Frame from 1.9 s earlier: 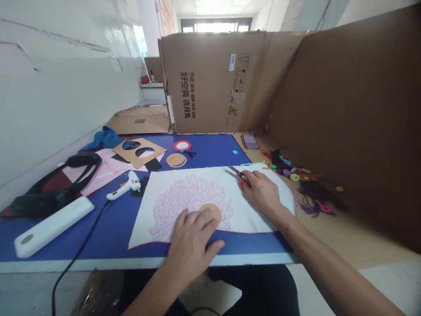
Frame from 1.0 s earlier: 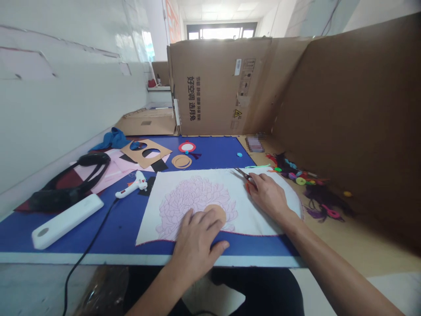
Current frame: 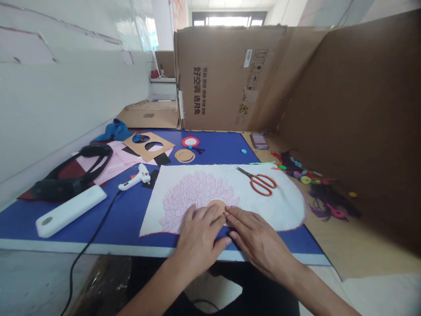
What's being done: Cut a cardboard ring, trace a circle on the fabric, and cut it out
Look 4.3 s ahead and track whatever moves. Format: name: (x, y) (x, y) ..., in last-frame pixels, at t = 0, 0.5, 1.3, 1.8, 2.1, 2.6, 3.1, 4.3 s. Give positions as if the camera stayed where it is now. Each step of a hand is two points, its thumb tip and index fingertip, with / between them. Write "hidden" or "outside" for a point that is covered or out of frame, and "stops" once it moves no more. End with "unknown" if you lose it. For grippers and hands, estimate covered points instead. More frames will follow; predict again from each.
left hand: (231, 238)/(228, 216) (228, 238)/(226, 219) (230, 241)/(227, 218) (232, 243)/(226, 218) (229, 238)/(224, 213) (226, 235)/(223, 212) (224, 232)/(223, 211) (224, 233)/(223, 211)
right hand: (233, 232)/(220, 214) (238, 178)/(229, 173) (208, 168)/(208, 169) (198, 166)/(199, 168) (198, 164)/(198, 164) (247, 193)/(244, 182) (276, 201)/(273, 190) (237, 172)/(233, 177)

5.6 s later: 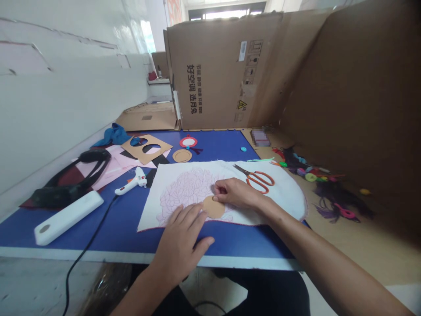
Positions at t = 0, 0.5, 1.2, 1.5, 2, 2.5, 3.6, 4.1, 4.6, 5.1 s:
left hand: (209, 235)/(210, 216) (222, 233)/(223, 220) (222, 233)/(223, 221) (223, 233)/(224, 219) (223, 235)/(223, 217) (221, 234)/(220, 219) (218, 230)/(218, 217) (218, 225)/(220, 216) (217, 225)/(221, 215) (219, 229)/(222, 218)
right hand: (216, 198)/(222, 199) (217, 198)/(223, 198) (223, 198)/(224, 198) (217, 205)/(216, 205) (217, 206)/(214, 205) (217, 206)/(215, 205) (219, 205)/(216, 204) (218, 205)/(216, 203) (218, 203)/(216, 201) (214, 198)/(220, 200)

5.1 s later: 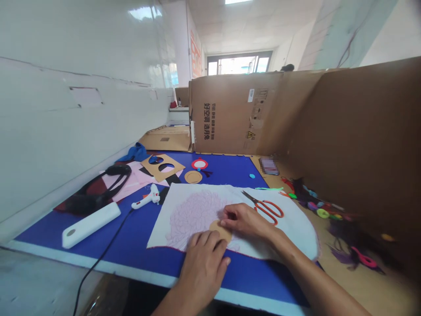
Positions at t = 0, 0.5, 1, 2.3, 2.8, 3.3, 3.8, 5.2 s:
left hand: (225, 256)/(230, 244) (228, 259)/(230, 246) (225, 255)/(229, 244) (226, 256)/(230, 243) (225, 256)/(229, 243) (225, 256)/(229, 241) (226, 256)/(230, 241) (212, 265)/(216, 250)
right hand: (222, 222)/(228, 225) (224, 226)/(229, 227) (226, 219)/(230, 222) (225, 221)/(229, 225) (227, 221)/(229, 225) (225, 217)/(228, 223) (227, 214)/(230, 218) (233, 205)/(232, 210)

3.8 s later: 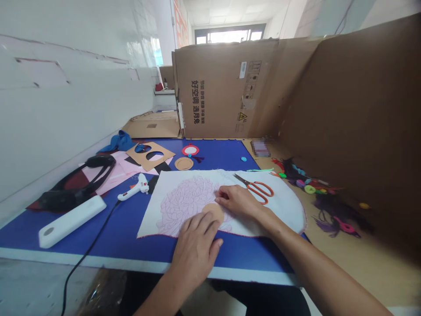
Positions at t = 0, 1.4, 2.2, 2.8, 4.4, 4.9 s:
left hand: (218, 239)/(222, 224) (204, 249)/(208, 235) (209, 227)/(218, 226) (206, 218)/(215, 226) stops
right hand: (219, 199)/(222, 202) (225, 189)/(224, 194) (224, 189)/(225, 195) (229, 191)/(224, 191) unknown

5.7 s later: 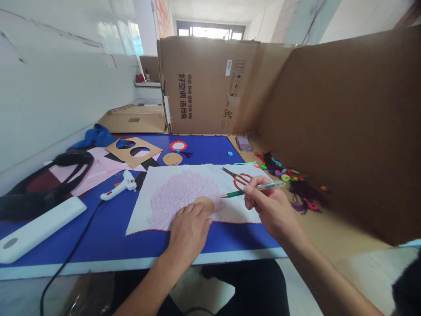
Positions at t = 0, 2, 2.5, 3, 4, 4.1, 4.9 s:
green and clear pen: (253, 190) (227, 189) (217, 178) (218, 177) (213, 185) stops
right hand: (243, 186)/(252, 193) (215, 179)/(195, 187) (205, 179)/(205, 186) (208, 178)/(208, 186) (202, 189)/(209, 199) stops

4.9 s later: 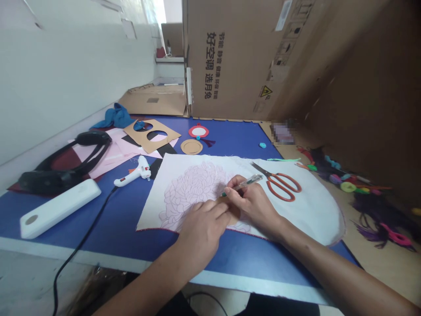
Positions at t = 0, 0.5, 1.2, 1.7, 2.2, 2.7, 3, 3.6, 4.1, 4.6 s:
right hand: (225, 188)/(232, 202) (226, 188)/(233, 202) (228, 188)/(234, 201) (229, 187)/(238, 204) (230, 187)/(238, 203) (231, 187)/(239, 203) (232, 187)/(240, 203) (233, 187)/(242, 203) (234, 186)/(241, 201) (234, 186)/(239, 198)

